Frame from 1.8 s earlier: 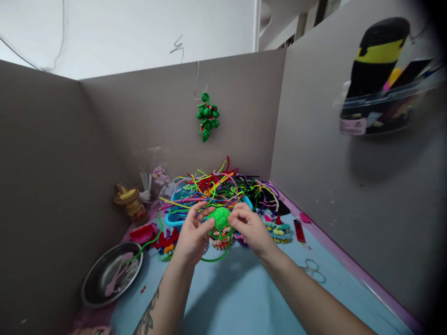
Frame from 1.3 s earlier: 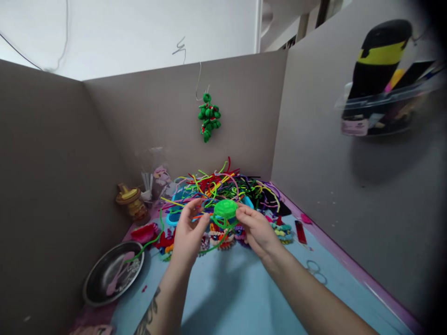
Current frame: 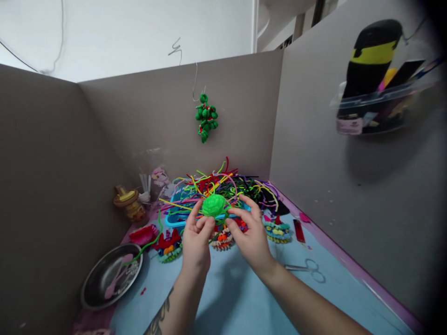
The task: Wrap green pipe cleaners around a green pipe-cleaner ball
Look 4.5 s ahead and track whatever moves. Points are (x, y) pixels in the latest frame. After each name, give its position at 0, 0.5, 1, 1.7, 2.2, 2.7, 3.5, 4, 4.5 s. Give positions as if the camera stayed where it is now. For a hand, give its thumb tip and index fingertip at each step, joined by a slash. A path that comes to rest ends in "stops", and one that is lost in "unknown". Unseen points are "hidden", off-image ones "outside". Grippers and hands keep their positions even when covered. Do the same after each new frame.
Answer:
green pipe-cleaner ball: (214, 206) (224, 217) (223, 231) (224, 239) (220, 236) (218, 227) (234, 252) (240, 260) (227, 237)
left hand: (214, 217)/(201, 202) (220, 220)/(215, 208) (224, 228)/(223, 215) (226, 240)/(223, 219) (228, 240)/(223, 217) (217, 227)/(212, 210) (237, 248)/(224, 236) (238, 248)/(231, 241) (223, 222)/(212, 225)
right hand: (229, 219)/(227, 214) (234, 217)/(232, 221) (232, 225)/(231, 231) (230, 237)/(231, 242) (233, 233)/(229, 241) (235, 217)/(232, 213) (231, 227)/(231, 212) (229, 224)/(229, 215) (234, 214)/(237, 207)

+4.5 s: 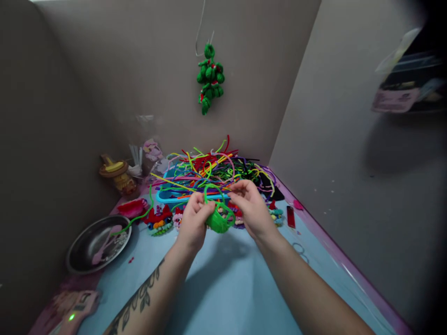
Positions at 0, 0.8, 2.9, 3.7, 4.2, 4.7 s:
green pipe-cleaner ball: (219, 217) (220, 209) (201, 195) (199, 194) (201, 195) (201, 199)
left hand: (217, 202)/(204, 204) (210, 201)/(206, 203) (189, 189)/(184, 195) (186, 188)/(181, 194) (188, 189)/(182, 194) (198, 196)/(194, 199)
right hand: (229, 194)/(234, 187) (224, 204)/(223, 210) (264, 184)/(273, 173) (271, 183)/(267, 177) (270, 168)/(269, 170) (205, 195)/(201, 192)

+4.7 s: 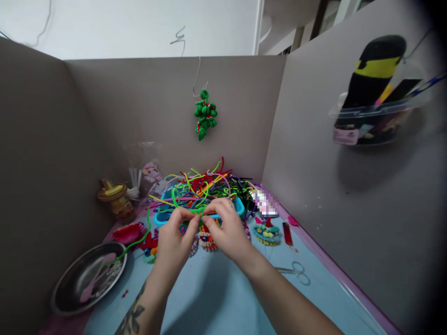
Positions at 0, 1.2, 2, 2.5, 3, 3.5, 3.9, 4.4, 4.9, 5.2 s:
green pipe-cleaner ball: (202, 221) (205, 224) (205, 210) (205, 207) (202, 210) (209, 218) (212, 222) (209, 219) (216, 217) (218, 221)
left hand: (199, 218)/(195, 221) (197, 218)/(199, 217) (196, 214)/(192, 207) (205, 215)/(193, 202) (205, 215)/(193, 203) (207, 219)/(205, 208) (210, 223)/(207, 211) (209, 219)/(209, 210) (210, 222)/(205, 211) (218, 230)/(212, 210)
right hand: (205, 217)/(202, 215) (214, 212)/(211, 214) (215, 207)/(217, 215) (216, 205)/(217, 212) (214, 209)/(218, 214) (217, 210)/(221, 212) (218, 211)/(221, 215) (217, 208)/(221, 214) (221, 202)/(224, 208) (218, 203)/(223, 211)

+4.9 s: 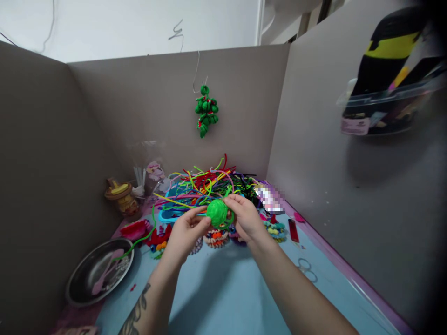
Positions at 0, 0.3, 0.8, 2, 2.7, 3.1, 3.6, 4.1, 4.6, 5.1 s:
green pipe-cleaner ball: (218, 213) (220, 217) (216, 221) (199, 215) (199, 218) (213, 233) (214, 233) (212, 234) (211, 234) (214, 229)
left hand: (212, 218)/(208, 207) (221, 226)/(215, 206) (223, 229)/(217, 205) (195, 210)/(197, 201) (199, 215)/(197, 204) (215, 236)/(219, 217) (216, 235)/(220, 217) (213, 238)/(218, 217) (212, 236)/(215, 216) (217, 232)/(216, 214)
right hand: (223, 198)/(227, 205) (220, 199)/(225, 208) (217, 203)/(222, 211) (228, 205)/(227, 205) (238, 191)/(237, 193) (238, 199)/(233, 201) (220, 212)/(222, 212) (222, 209)/(224, 218) (214, 220)/(218, 222) (219, 204)/(220, 209)

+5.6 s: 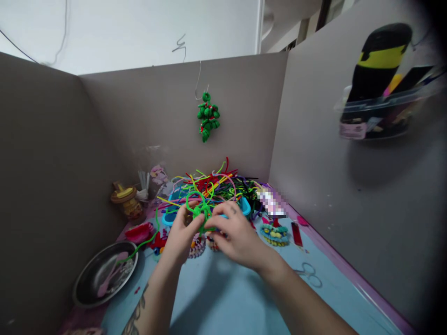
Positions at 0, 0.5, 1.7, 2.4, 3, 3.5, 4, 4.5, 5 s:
green pipe-cleaner ball: (202, 216) (199, 216) (220, 206) (216, 204) (203, 214) (203, 214) (207, 210) (201, 213) (203, 211)
left hand: (205, 214)/(199, 203) (203, 212)/(197, 205) (197, 211)/(195, 208) (204, 210)/(208, 211) (200, 212)/(193, 207) (199, 213)/(195, 207) (205, 213)/(201, 206) (201, 212)/(193, 205) (207, 215)/(195, 205)
right hand: (213, 228)/(205, 225) (216, 261)/(213, 283) (228, 202)/(231, 208) (227, 202)/(228, 205) (214, 216)/(212, 215) (213, 217)/(216, 219) (212, 215)/(217, 220) (215, 213)/(215, 215) (213, 215)/(214, 220)

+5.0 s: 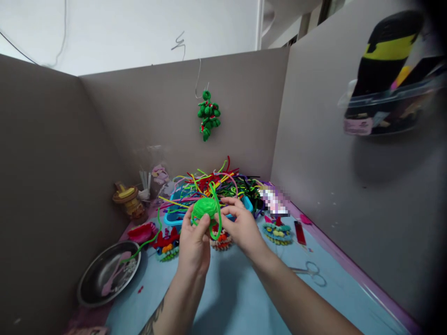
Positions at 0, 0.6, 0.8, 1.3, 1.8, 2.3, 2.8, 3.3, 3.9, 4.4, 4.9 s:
left hand: (209, 214)/(197, 204) (213, 214)/(198, 204) (212, 214)/(197, 204) (208, 213)/(200, 204) (203, 211)/(194, 207) (201, 211)/(196, 210) (209, 216)/(203, 210) (209, 215)/(203, 208) (207, 215)/(199, 208) (197, 211)/(196, 206) (205, 213)/(192, 207)
right hand: (215, 214)/(216, 219) (216, 212)/(216, 218) (216, 213)/(215, 217) (215, 211)/(214, 218) (221, 222)/(219, 223) (209, 222)/(214, 212) (214, 215)/(213, 222) unknown

